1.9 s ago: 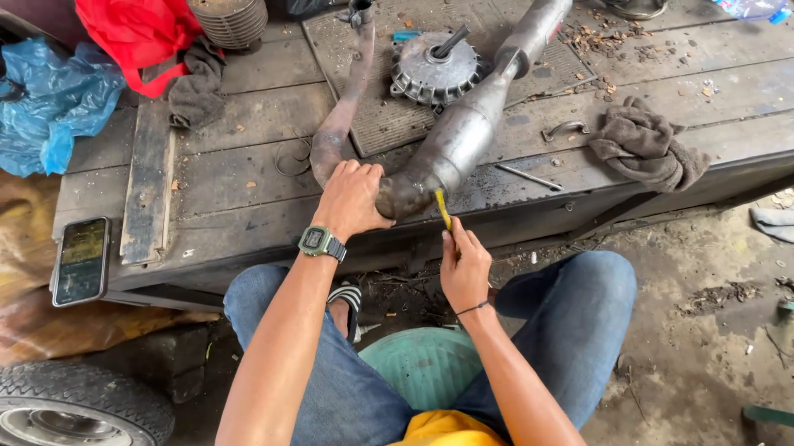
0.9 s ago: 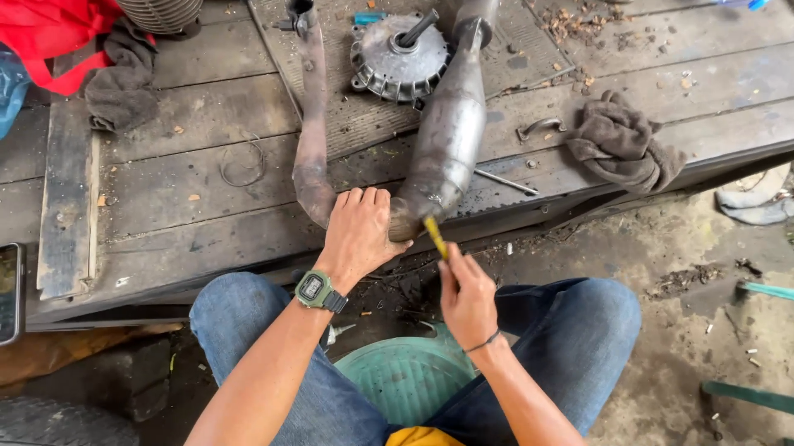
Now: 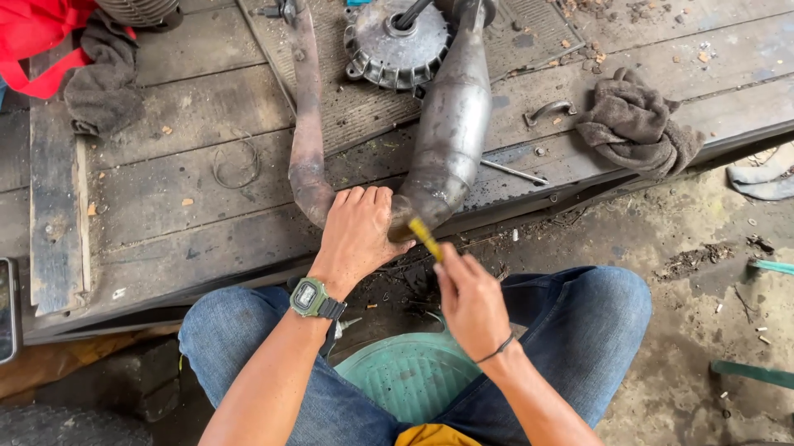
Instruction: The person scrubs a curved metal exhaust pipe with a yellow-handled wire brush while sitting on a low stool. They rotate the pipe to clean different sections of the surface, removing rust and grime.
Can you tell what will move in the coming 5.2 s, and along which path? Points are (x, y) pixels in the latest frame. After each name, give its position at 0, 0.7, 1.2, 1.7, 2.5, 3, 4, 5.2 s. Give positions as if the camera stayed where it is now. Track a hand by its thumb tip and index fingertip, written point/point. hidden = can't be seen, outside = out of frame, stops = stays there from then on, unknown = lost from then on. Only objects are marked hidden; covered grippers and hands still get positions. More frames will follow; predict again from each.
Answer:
yellow-handled wire brush: (432, 245) (430, 243) (428, 233) (455, 233) (448, 237) (448, 243) (432, 243) (439, 240)
right hand: (438, 268)/(436, 247) (438, 266)/(437, 244) (437, 259)/(436, 238) (456, 251)/(460, 233) (450, 256)/(453, 236) (450, 261)/(453, 242) (435, 257)/(438, 239) (442, 253)/(444, 236)

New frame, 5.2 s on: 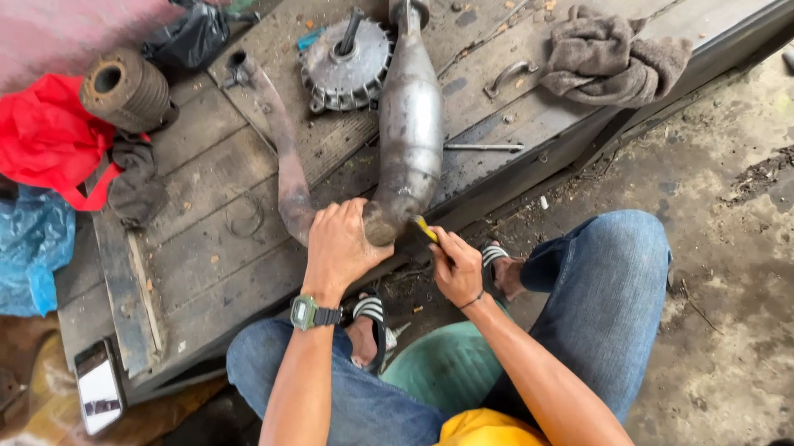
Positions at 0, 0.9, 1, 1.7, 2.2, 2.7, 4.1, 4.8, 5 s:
yellow-handled wire brush: (429, 233) (418, 242) (419, 239) (419, 241) (431, 229) (416, 252) (436, 218) stops
right hand: (435, 244)/(432, 228) (422, 255)/(422, 238) (423, 251)/(424, 235) (421, 254)/(423, 236) (429, 242)/(434, 224) (411, 265)/(418, 247) (430, 230)/(437, 210) (440, 237)/(433, 226) (440, 231)/(430, 221)

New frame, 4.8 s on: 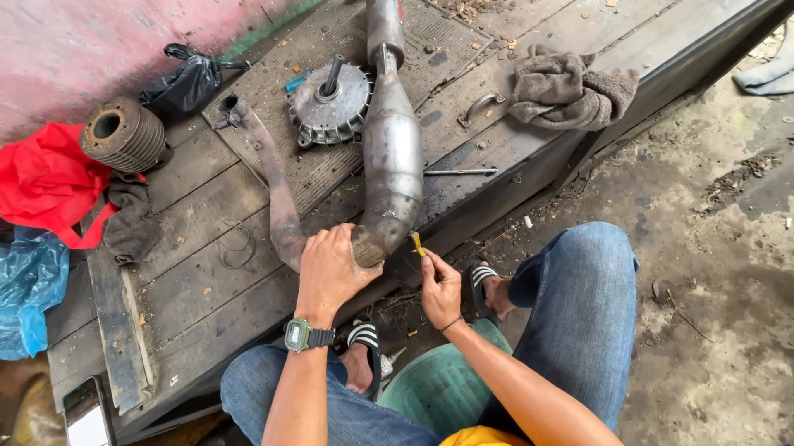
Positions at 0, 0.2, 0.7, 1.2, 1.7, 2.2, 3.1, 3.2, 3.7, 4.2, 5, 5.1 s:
yellow-handled wire brush: (421, 250) (419, 245) (416, 243) (415, 246) (422, 247) (419, 250) (399, 268) (399, 266) (411, 247) (393, 274) (399, 264) (408, 254)
right hand: (426, 259)/(419, 249) (426, 253)/(416, 244) (421, 247)/(413, 239) (420, 251)/(413, 244) (428, 257)/(421, 251) (422, 258)/(411, 258) (405, 272)/(391, 295) (407, 269)/(392, 294) (415, 249)/(403, 274) (396, 276)/(387, 305) (404, 265)/(391, 294) (412, 256)/(399, 283)

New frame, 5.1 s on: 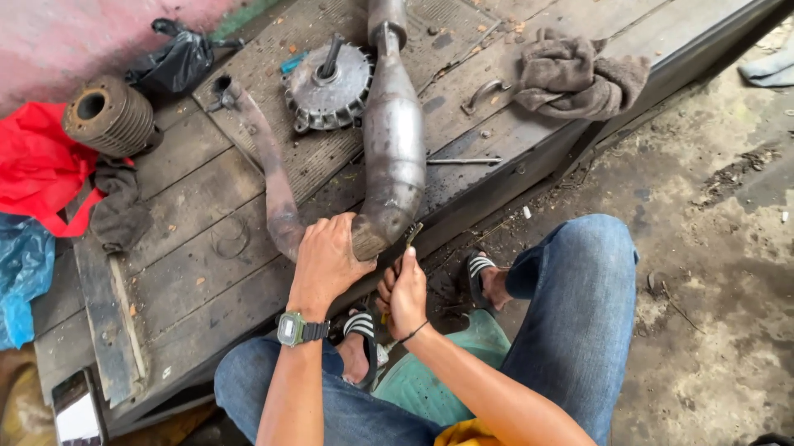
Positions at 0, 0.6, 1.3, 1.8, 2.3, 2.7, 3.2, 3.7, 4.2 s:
yellow-handled wire brush: (408, 245) (393, 267) (430, 211) (421, 228) (417, 228) (423, 210) (432, 200) (430, 212) (429, 213)
right hand: (413, 247)/(399, 274) (404, 261)/(394, 290) (440, 215)/(426, 238) (432, 231)/(425, 255) (422, 239)/(425, 266) (424, 226)/(435, 243) (437, 212)/(446, 226) (436, 224)/(438, 243) (436, 226)/(420, 249)

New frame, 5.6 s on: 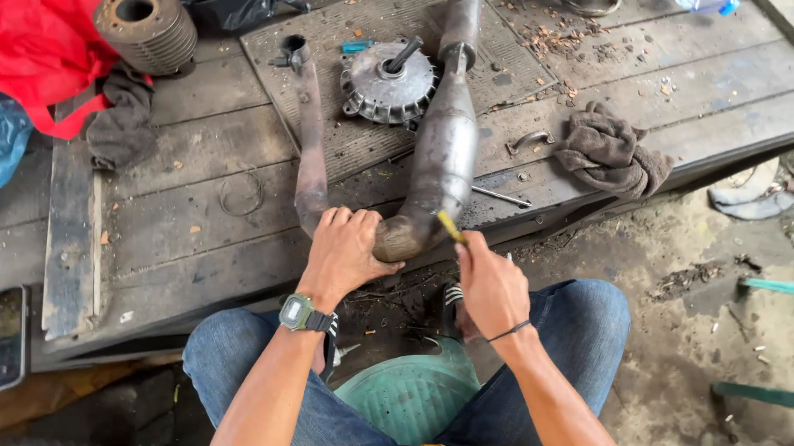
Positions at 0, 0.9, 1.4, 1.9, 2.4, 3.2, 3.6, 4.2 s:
curved metal exhaust pipe: (439, 182) (452, 181) (468, 181) (484, 179) (486, 180) stops
yellow-handled wire brush: (455, 233) (488, 217) (506, 233) (513, 240) (507, 233) (488, 252) (509, 246) (485, 260)
left hand: (397, 270)/(376, 225) (388, 279)/(375, 226) (409, 279)/(390, 238) (444, 268)/(419, 238) (434, 274)/(419, 236) stops
right hand: (457, 252)/(458, 243) (489, 230)/(492, 230) (477, 241)/(504, 215) (522, 264)/(513, 237) (524, 265)/(513, 235) (500, 280)/(488, 254) (513, 269)/(511, 246) (485, 284)/(486, 261)

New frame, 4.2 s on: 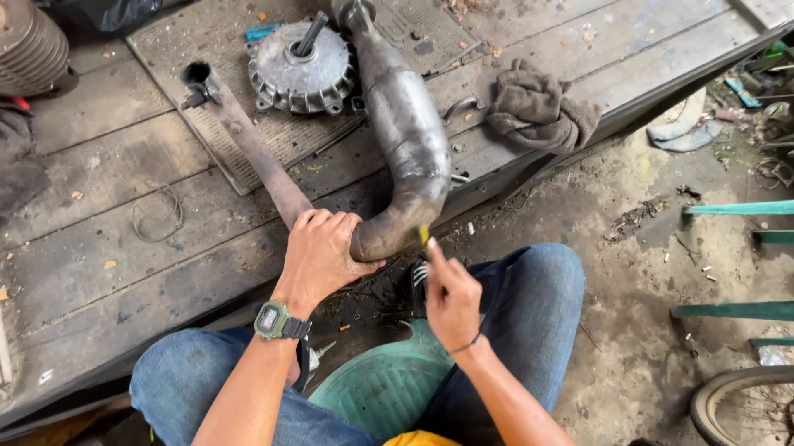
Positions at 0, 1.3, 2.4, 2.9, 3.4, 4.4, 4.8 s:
yellow-handled wire brush: (427, 242) (441, 231) (422, 256) (425, 248) (424, 253) (426, 247) (415, 261)
right hand: (430, 266)/(427, 243) (440, 255)/(443, 228) (434, 258)/(414, 291) (435, 250)/(412, 281) (433, 254)/(412, 283) (434, 249)/(414, 282) (422, 265)/(409, 300)

